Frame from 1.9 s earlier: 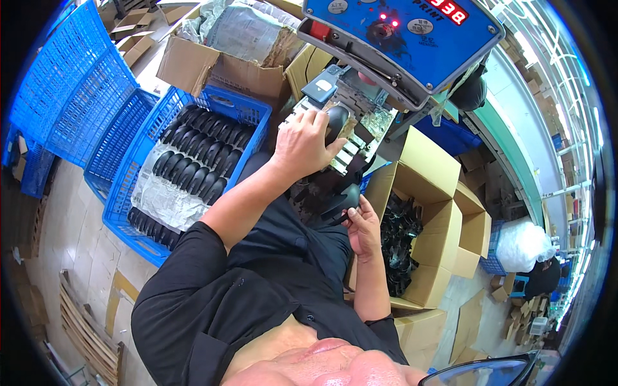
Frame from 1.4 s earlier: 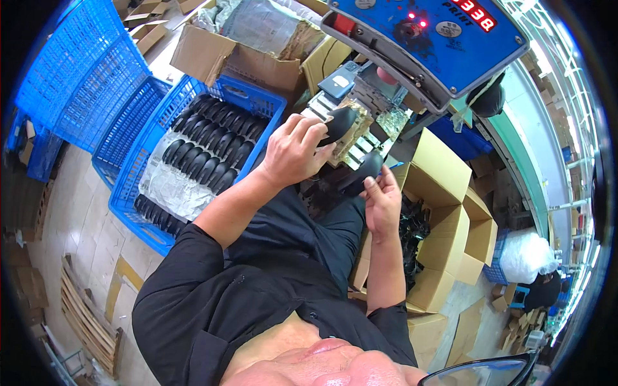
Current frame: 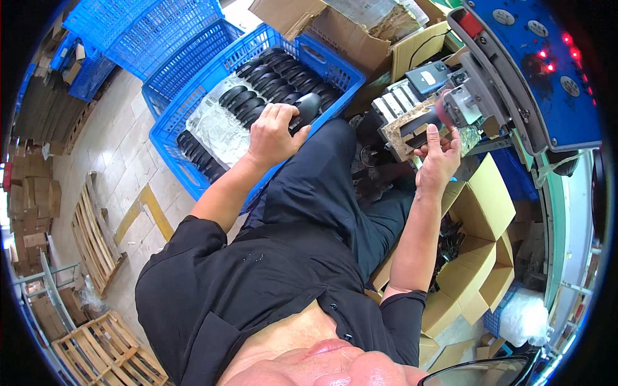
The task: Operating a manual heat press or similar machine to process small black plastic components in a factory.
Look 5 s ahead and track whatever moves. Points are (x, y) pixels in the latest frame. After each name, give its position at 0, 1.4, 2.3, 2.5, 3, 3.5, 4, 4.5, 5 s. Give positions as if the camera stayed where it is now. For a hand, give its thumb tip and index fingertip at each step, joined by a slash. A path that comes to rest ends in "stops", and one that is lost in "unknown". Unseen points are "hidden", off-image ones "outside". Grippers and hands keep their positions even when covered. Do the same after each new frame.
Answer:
black plastic mouse shell: (304, 110) (420, 120) (426, 123) (426, 123) (426, 123) (426, 123) (420, 126) (425, 111) (315, 103)
black plastic mouse shell: (421, 124) (441, 165) (430, 208) (421, 223) (416, 225) (413, 216) (377, 218) (377, 214) (379, 219)
left hand: (306, 127)/(295, 113) (412, 138)/(413, 116) (421, 217)/(417, 215) (414, 229)/(410, 231) (404, 229)/(401, 228) (403, 222)/(404, 210) (415, 160)/(415, 151) (431, 130)/(425, 107) (313, 117)/(305, 102)
right hand: (432, 125)/(445, 121) (427, 172)/(457, 174) (415, 215)/(453, 217) (406, 230)/(443, 229) (408, 239)/(433, 235) (405, 229)/(415, 222) (381, 220)/(386, 215) (382, 218)/(387, 213) (387, 221)/(392, 217)

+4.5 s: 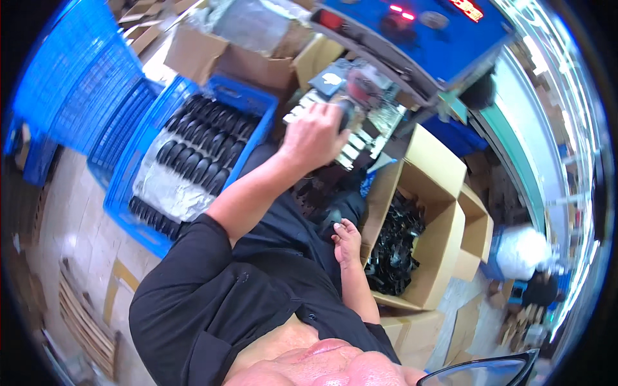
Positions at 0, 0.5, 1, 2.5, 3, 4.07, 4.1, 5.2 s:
black plastic mouse shell: (341, 114) (243, 137) (167, 138) (163, 140) (165, 138) hidden hidden hidden
left hand: (349, 129)/(338, 111) (243, 150)/(234, 138) (165, 143)/(162, 137) (163, 149)/(156, 143) (159, 144)/(158, 139) (225, 158)/(225, 149) (239, 166)/(241, 158) (299, 181)/(300, 176)
right hand: (336, 224)/(340, 218) (343, 225)/(346, 220) (337, 223)/(341, 217) (305, 207)/(304, 203) (303, 214)/(302, 210) (375, 230)/(378, 225) (387, 232)/(390, 227) (380, 258)/(383, 256)

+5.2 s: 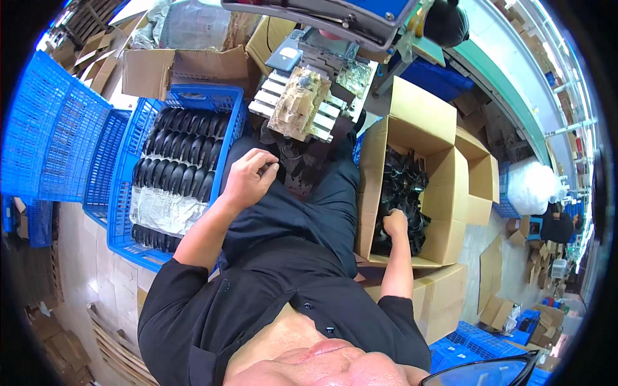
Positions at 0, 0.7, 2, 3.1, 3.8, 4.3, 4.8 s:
black plastic mouse shell: hidden (300, 92) (281, 93) (305, 87) (189, 174) (200, 214) (213, 216)
black plastic mouse shell: hidden hidden hidden (389, 176) (286, 97) (296, 99) (296, 99)
left hand: (275, 167)/(274, 161) (274, 182)/(273, 178) (274, 182)/(273, 179) (309, 100)/(291, 87) (195, 180)/(183, 183) (204, 222)/(194, 218) (214, 223)/(209, 220)
right hand: (387, 217)/(390, 214) (302, 103)/(315, 94) (397, 206)/(403, 207) (389, 186)/(394, 178) (303, 96)/(317, 86) (405, 210)/(416, 198) (397, 221)/(406, 210)

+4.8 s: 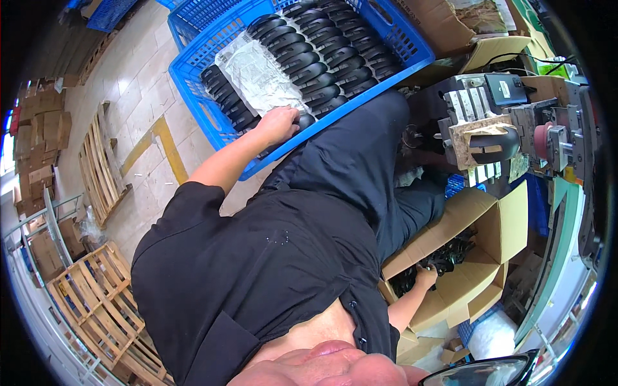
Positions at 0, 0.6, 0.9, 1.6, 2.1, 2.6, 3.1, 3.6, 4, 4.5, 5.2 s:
black plastic mouse shell: (494, 143) (494, 143) (494, 143) (506, 142) (461, 92) (289, 91) (296, 112) (303, 107) (297, 117) stops
black plastic mouse shell: hidden (454, 247) (436, 220) (498, 192) (501, 142) (494, 144) (494, 144) (494, 144) (494, 144) (494, 144) (499, 119)
black plastic mouse shell: hidden hidden hidden hidden hidden hidden hidden hidden (435, 256) (460, 204) (505, 165)
left hand: (297, 129)/(294, 122) (380, 117)/(372, 116) (432, 211)/(429, 208) (499, 155)/(504, 127) (454, 109)/(442, 84) (290, 103)/(281, 91) (292, 123)/(291, 107) (310, 110)/(305, 101) (402, 193)/(430, 168) (440, 207)/(440, 194) (491, 130)/(478, 102)
right hand: (416, 265)/(429, 264) (456, 254)/(461, 246) (443, 216)/(452, 203) (489, 195)/(499, 186) (491, 142)/(516, 145) (437, 255)/(450, 255) (412, 266)/(424, 262) (415, 280)/(421, 273) (440, 259)/(448, 246) (454, 215)/(470, 198) (511, 172)/(517, 160)

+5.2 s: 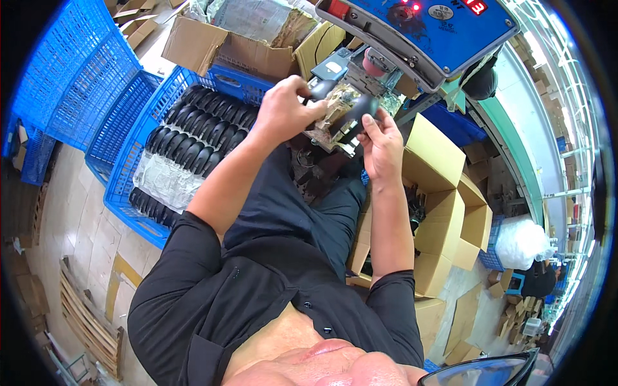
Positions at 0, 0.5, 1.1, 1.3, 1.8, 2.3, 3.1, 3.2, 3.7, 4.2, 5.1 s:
black plastic mouse shell: (320, 92) (214, 145) (198, 189) (198, 189) hidden hidden (196, 192) stops
black plastic mouse shell: (355, 115) (336, 110) (336, 110) (336, 110) (336, 110) (336, 110) (336, 110) (336, 110) (328, 88) (218, 131) (188, 184)
black plastic mouse shell: hidden hidden hidden hidden hidden (402, 245) (352, 167) (358, 160) (355, 118) (334, 110) (334, 110)
left hand: (324, 104)/(304, 94) (218, 155)/(206, 152) (200, 198)/(193, 190) (199, 197)/(193, 192) (210, 162)/(205, 161) (272, 171)/(269, 169) (344, 186)/(339, 177) (344, 173)/(339, 162) (335, 104)/(315, 93) (220, 142)/(209, 134) (188, 188)/(181, 184)
right hand: (366, 115)/(371, 103) (375, 153)/(385, 143) (382, 248)/(392, 241) (382, 242)/(387, 242) (405, 240)/(402, 243) (411, 248)/(411, 244) (357, 181)/(362, 165) (360, 174)/(366, 162) (365, 123)/(372, 112) (379, 162)/(388, 152) (379, 243)/(392, 239)

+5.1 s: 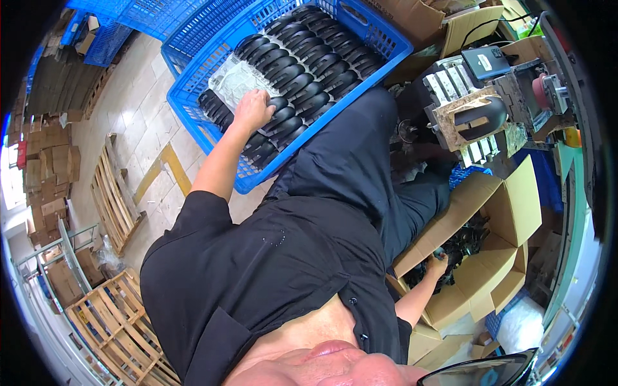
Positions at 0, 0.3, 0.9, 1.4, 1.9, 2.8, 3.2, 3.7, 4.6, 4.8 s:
black plastic mouse shell: (481, 117) (481, 117) (481, 117) (481, 123) (477, 97) (261, 87) (266, 94) stops
black plastic mouse shell: hidden hidden (443, 263) (485, 215) (494, 147) (482, 117) stops
black plastic mouse shell: hidden hidden hidden hidden hidden hidden hidden hidden (442, 227) (430, 201)
left hand: (272, 108)/(265, 101) (290, 94)/(284, 88) (365, 110)/(362, 105) (470, 130)/(473, 112) (469, 116)/(461, 93) (263, 95)/(256, 89) (259, 103)/(258, 95) (317, 109)/(310, 102) (417, 215)/(427, 196) (426, 195)/(431, 186)
right hand: (428, 250)/(440, 253) (425, 252)/(432, 263) (432, 262)/(438, 265) (480, 222)/(479, 215) (486, 157)/(503, 149) (449, 252)/(466, 255) (431, 254)/(442, 255) (438, 256)/(441, 260) (456, 256)/(459, 235) (437, 235)/(440, 211)

